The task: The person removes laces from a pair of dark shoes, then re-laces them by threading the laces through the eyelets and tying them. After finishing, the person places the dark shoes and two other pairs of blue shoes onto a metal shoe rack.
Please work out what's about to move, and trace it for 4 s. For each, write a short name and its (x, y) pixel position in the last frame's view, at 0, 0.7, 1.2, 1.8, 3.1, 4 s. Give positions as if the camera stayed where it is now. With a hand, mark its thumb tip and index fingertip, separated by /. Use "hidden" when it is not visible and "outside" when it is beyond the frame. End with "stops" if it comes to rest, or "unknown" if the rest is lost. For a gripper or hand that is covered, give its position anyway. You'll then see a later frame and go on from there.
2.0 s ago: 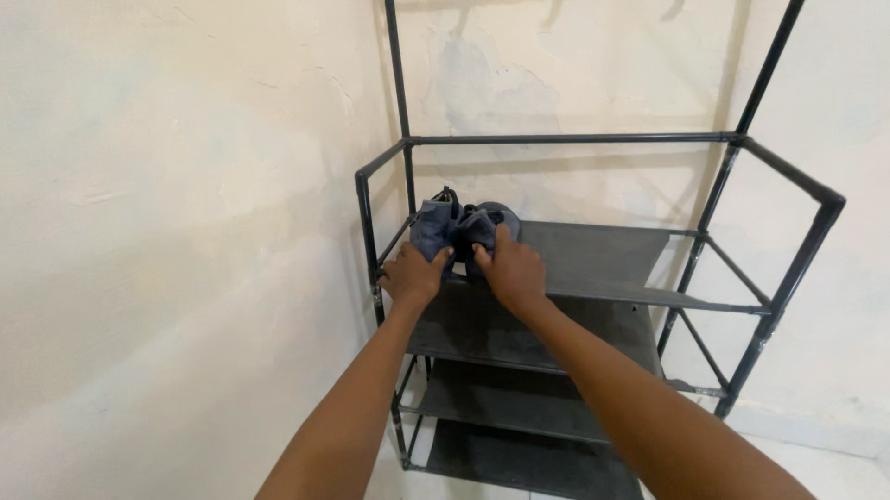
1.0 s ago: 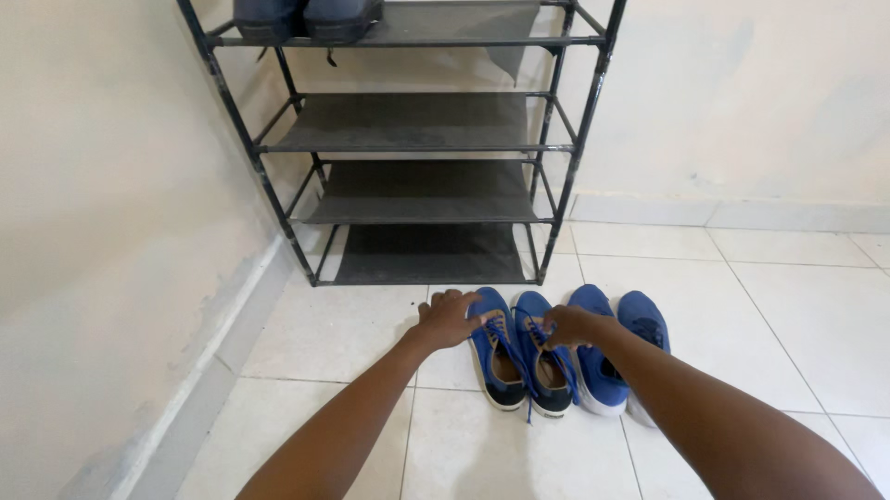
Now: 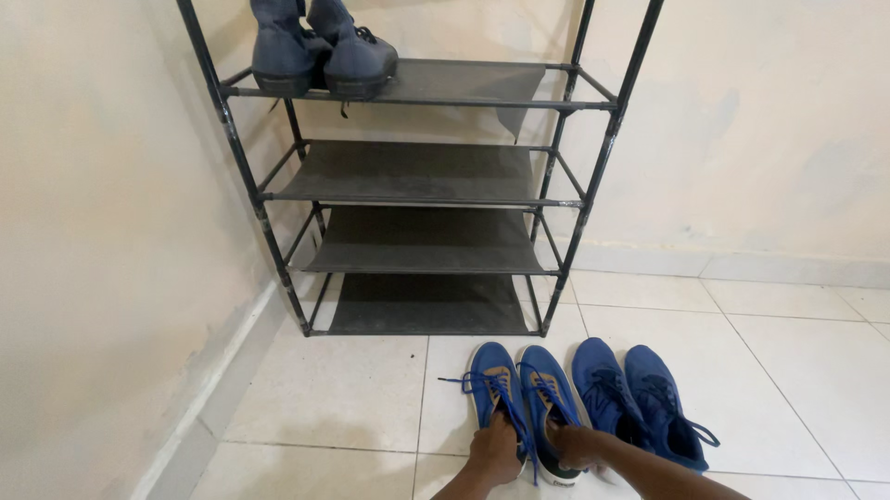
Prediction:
blue sneaker with black heel: (496, 396) (473, 367) (454, 195) (418, 29) (401, 57) (405, 76)
blue sneaker with black heel: (551, 408) (530, 382) (552, 240) (525, 16) (457, 72) (466, 85)
left hand: (513, 456)/(509, 427) (492, 376)/(470, 351) (487, 187)/(443, 156) (445, 31)/outside (416, 80)/(400, 27) (457, 185)/(476, 121)
right hand: (556, 470)/(555, 442) (513, 373)/(537, 354) (548, 247)/(593, 240) (500, 47)/(527, 33) (433, 103)/(473, 50) (544, 203)/(538, 171)

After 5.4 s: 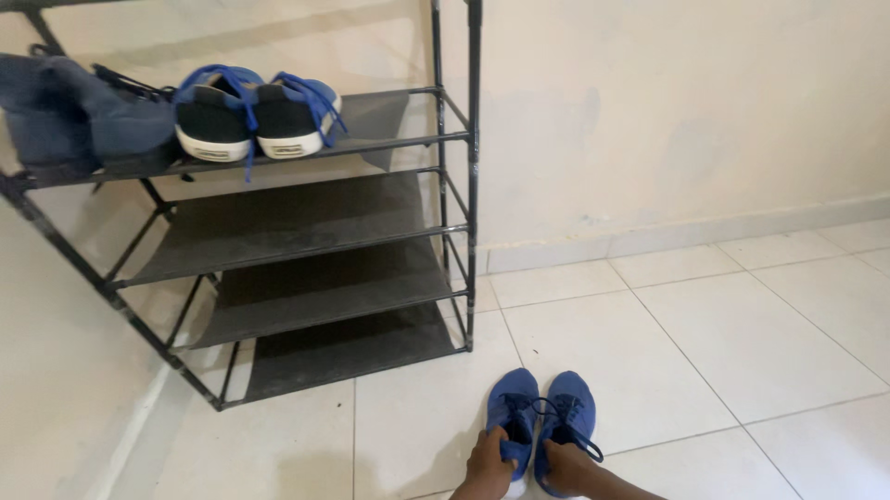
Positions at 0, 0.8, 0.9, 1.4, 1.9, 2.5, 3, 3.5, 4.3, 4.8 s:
blue running shoe with white sole: (512, 421) (330, 418) (293, 422) (187, 392) (168, 337) (292, 8) (351, 105) (355, 102) (355, 96) (353, 94)
blue running shoe with white sole: (567, 425) (433, 385) (407, 384) (319, 335) (335, 324) (365, 19) (394, 69) (400, 66) (415, 100) (411, 97)
left hand: (515, 462)/(505, 439) (371, 441)/(349, 415) (342, 422)/(311, 391) (289, 387)/(245, 359) (285, 396)/(243, 345) (343, 76)/(315, 40) (351, 100)/(326, 71) (356, 90)/(340, 68) (381, 87)/(365, 70) (375, 142)/(348, 74)
right hand: (542, 476)/(545, 451) (449, 415)/(439, 368) (436, 413)/(429, 369) (375, 374)/(379, 326) (357, 365)/(384, 300) (373, 73)/(404, 45) (404, 112)/(426, 86) (399, 109)/(426, 95) (406, 109)/(423, 74) (408, 120)/(423, 71)

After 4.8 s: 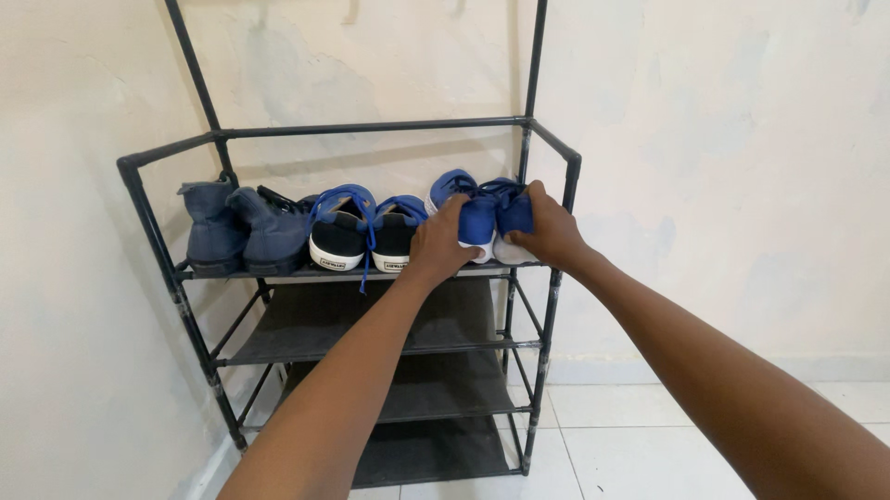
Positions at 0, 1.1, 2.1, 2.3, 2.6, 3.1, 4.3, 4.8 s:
dark navy high-top shoe: (216, 231) (216, 231) (197, 210) (203, 205) (217, 200) (198, 221) (203, 225) (214, 222)
blue sneaker with black heel: (341, 229) (341, 229) (341, 229) (341, 229) (341, 229) (315, 232) (327, 230) (334, 229)
blue running shoe with white sole: (466, 215) (460, 221) (447, 224) stops
blue running shoe with white sole: (513, 219) (521, 220) (502, 216) (505, 216) (501, 214) (489, 219) stops
left hand: (479, 254)/(465, 200) (428, 245)/(405, 210) (274, 258)/(254, 202) (276, 262)/(254, 211) (240, 242)/(225, 180) (206, 236)/(179, 186) (226, 263)/(166, 209) (228, 262)/(184, 209)
right hand: (509, 237)/(526, 200) (464, 231)/(456, 206) (499, 231)/(516, 191) (502, 234)/(521, 193) (505, 247)/(523, 174) (309, 255)/(289, 196) (304, 263)/(313, 209) (312, 260)/(333, 226)

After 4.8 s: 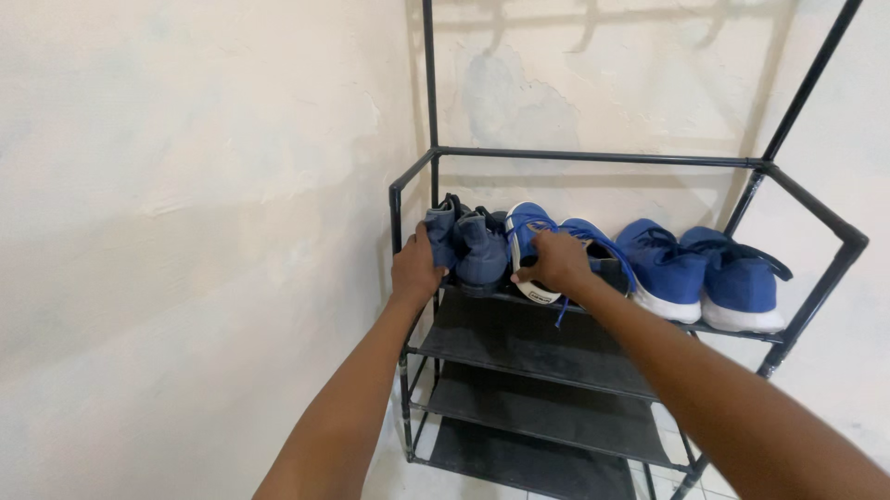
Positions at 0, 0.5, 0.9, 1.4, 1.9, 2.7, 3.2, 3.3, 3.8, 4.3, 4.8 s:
blue sneaker with black heel: (530, 250) (532, 251) (533, 254) (541, 257) (546, 261) (543, 256) stops
left hand: (443, 269)/(418, 218) (508, 281)/(463, 217) (495, 275)/(462, 220) (497, 276)/(459, 225) (504, 277)/(463, 230) (509, 293)/(494, 225) (513, 295)/(494, 224) (511, 297)/(492, 227) (554, 304)/(572, 248) (559, 304)/(568, 260) (554, 304)/(567, 257)
right hand: (514, 280)/(535, 250) (524, 282)/(540, 242) (522, 279)/(542, 246) (520, 283)/(535, 253) (532, 288)/(545, 269) (528, 283)/(542, 257) (574, 297)/(581, 252) (577, 299)/(591, 257) (581, 300)/(588, 259) (635, 321)/(652, 269) (668, 307)/(681, 256)

